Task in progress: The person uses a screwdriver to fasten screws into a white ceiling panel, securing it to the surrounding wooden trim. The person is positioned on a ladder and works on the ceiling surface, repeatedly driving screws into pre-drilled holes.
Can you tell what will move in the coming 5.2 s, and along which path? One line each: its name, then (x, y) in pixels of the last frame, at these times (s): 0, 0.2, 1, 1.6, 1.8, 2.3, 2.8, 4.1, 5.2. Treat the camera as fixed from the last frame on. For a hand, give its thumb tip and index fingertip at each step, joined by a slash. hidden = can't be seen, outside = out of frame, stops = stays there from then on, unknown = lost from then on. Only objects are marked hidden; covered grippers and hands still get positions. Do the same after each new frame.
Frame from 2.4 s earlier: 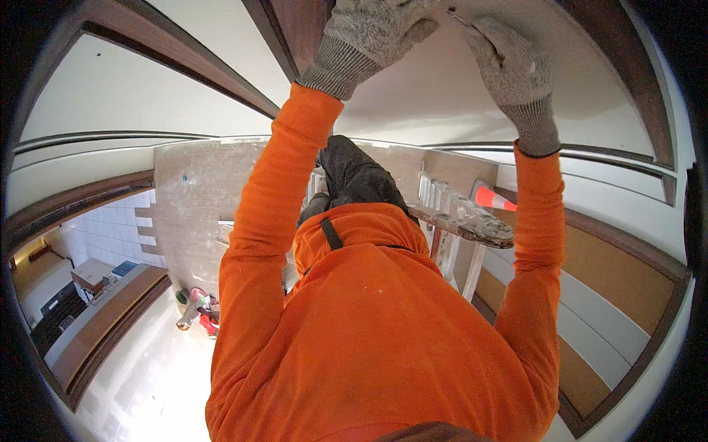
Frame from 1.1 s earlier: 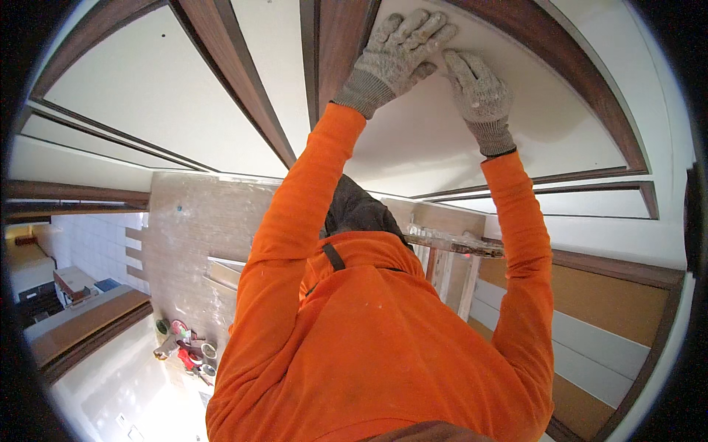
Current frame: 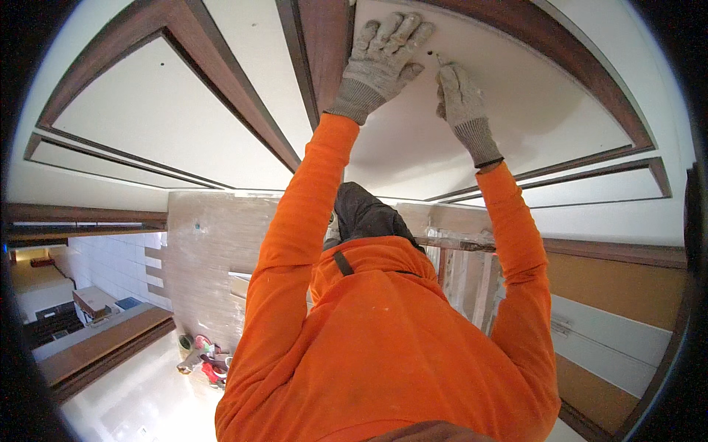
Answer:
red and yellow screwdriver: (445, 69) (441, 69) (436, 67) (438, 66) (439, 66) (434, 75) (449, 164) (360, 234) (369, 236)
left hand: (421, 70)/(429, 30) (420, 71)/(428, 30) (414, 72)/(428, 30) (419, 73)/(432, 33) (419, 74)/(433, 34) (416, 72)/(431, 33) (421, 138)/(423, 131) (349, 212)/(353, 213) (356, 212)/(351, 207)
right hand: (444, 73)/(439, 79) (439, 74)/(434, 73) (418, 62)/(434, 63) (421, 61)/(439, 59) (420, 61)/(437, 56) (417, 72)/(433, 70) (428, 151)/(439, 148) (441, 194)/(431, 190) (395, 230)/(394, 218)

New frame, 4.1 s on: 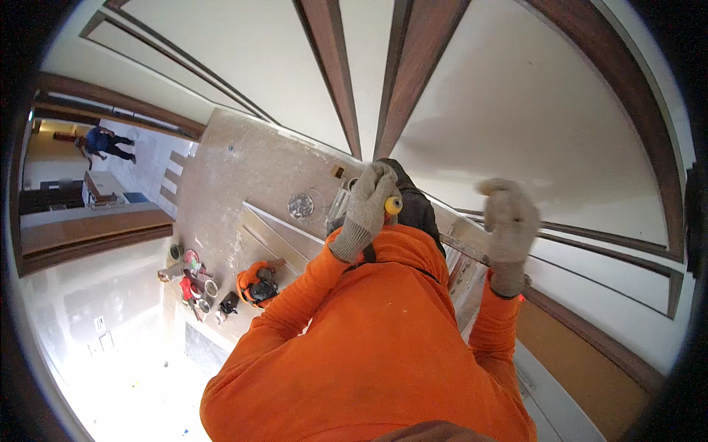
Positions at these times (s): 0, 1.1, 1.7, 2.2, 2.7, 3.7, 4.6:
red and yellow screwdriver: (393, 204) (403, 207) (405, 194) (410, 200) (427, 195) (434, 189) (514, 104)
left hand: (391, 176)/(394, 180) (399, 178)/(396, 172) (399, 158)/(402, 159) (404, 158)/(411, 156) (370, 107)/(388, 108) (398, 106)/(422, 113) (510, 30)/(528, 44)
right hand: (495, 193)/(484, 187) (433, 211)/(437, 200) (433, 193)/(461, 154) (393, 221)/(413, 175) (430, 226)/(437, 193) (449, 212)/(432, 193) (508, 123)/(518, 117)

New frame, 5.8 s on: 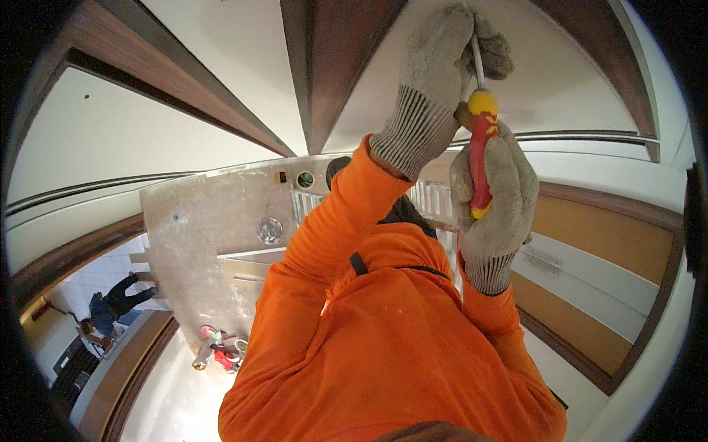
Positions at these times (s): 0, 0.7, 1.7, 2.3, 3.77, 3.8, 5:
red and yellow screwdriver: (482, 108) (506, 115) (504, 108) (505, 112) (488, 91) (488, 93) (484, 86)
left hand: (469, 46)/(479, 37) (497, 45)/(507, 49) (494, 46)/(497, 57) (487, 49)/(501, 74) (479, 37)/(487, 48) (477, 31)/(486, 47) (472, 23)/(485, 39)
right hand: (502, 148)/(482, 115) (494, 160)/(518, 130) (537, 143)/(503, 169) (538, 157)/(504, 126) (533, 124)/(495, 156) (535, 123)/(494, 155) (475, 124)/(506, 97)

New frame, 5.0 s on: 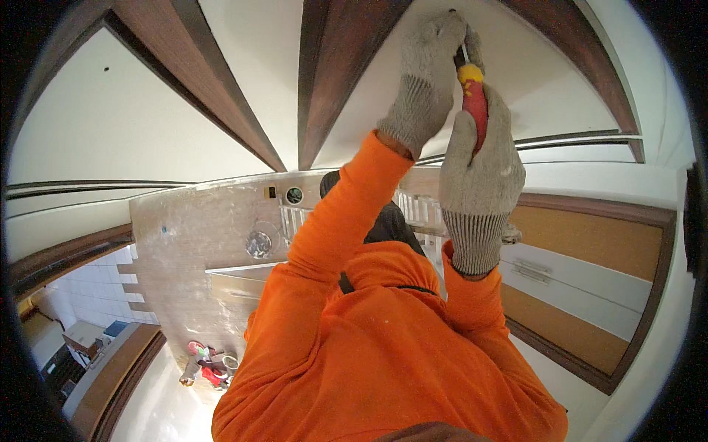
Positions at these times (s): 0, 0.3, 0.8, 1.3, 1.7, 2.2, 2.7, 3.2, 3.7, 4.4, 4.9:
red and yellow screwdriver: (471, 80) (464, 92) (471, 75) (453, 92) (459, 74) (458, 77) (473, 110) (561, 214) (540, 231) (526, 247) (520, 245)
left hand: (460, 28)/(471, 43) (459, 37)/(471, 59) (442, 24)/(453, 32) (452, 40)/(461, 58) (443, 21)/(452, 36) (442, 32)/(457, 45) (442, 48)/(437, 38) (453, 65)/(465, 22) (454, 58)/(472, 8) (441, 56)/(467, 33) (436, 57)/(466, 27)
right hand: (465, 112)/(490, 89) (482, 119)/(466, 107) (466, 109)/(486, 89) (459, 114)/(457, 102) (480, 93)/(451, 103) (456, 103)/(461, 88) (500, 136)/(461, 129) (552, 229)/(558, 214) (532, 240)/(535, 234) (511, 250)/(523, 248) unknown

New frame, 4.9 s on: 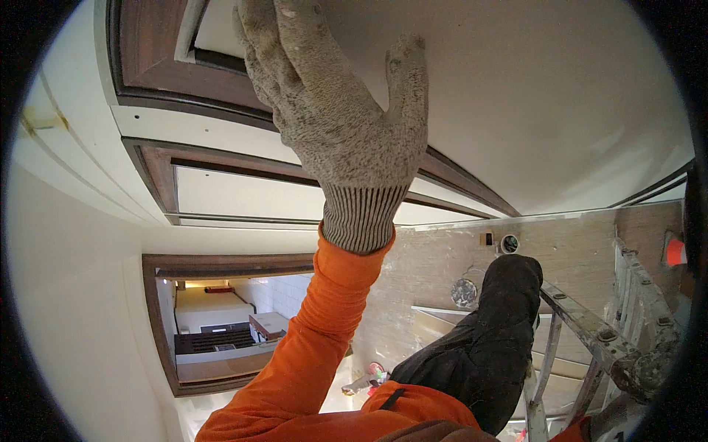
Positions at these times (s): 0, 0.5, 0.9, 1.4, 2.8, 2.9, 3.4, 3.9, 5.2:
left hand: (405, 42)/outside (474, 34)/outside unknown

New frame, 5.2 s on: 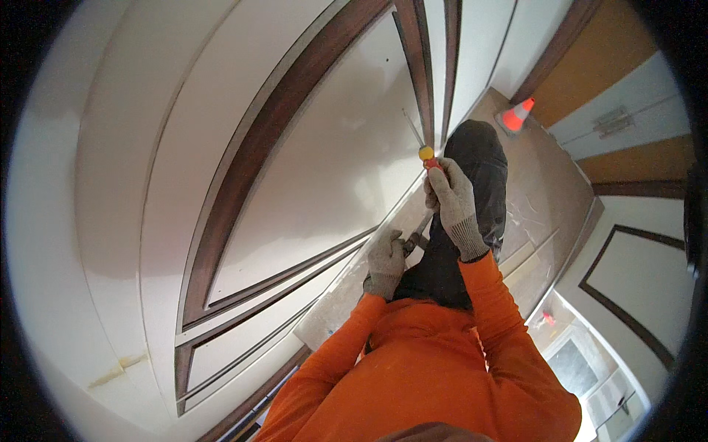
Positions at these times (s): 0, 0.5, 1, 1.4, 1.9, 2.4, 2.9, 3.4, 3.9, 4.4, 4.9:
red and yellow screwdriver: (427, 156) (441, 43) (419, 83) (418, 82) (414, 83) (414, 79) (412, 76) (412, 77) (416, 74) (410, 82) (415, 79)
left hand: (394, 241)/(396, 234) (397, 248)/(397, 241) (401, 136)/(401, 132) (397, 68)/(399, 66) (396, 69)/(397, 65) (397, 69)/(397, 65) (394, 69)/(396, 62) (391, 66)/(390, 58) (385, 68)/(385, 60) (371, 69)/(379, 61) (371, 65)/(376, 61)
right hand: (432, 168)/(428, 165) (455, 54)/(443, 56) (429, 91)/(432, 85) (430, 82)/(425, 90) (425, 86)/(425, 88) (433, 79)/(431, 96) (436, 79)/(433, 85) (432, 87)/(442, 66) (437, 78)/(446, 61) (419, 88)/(432, 69) (428, 82)/(434, 66)

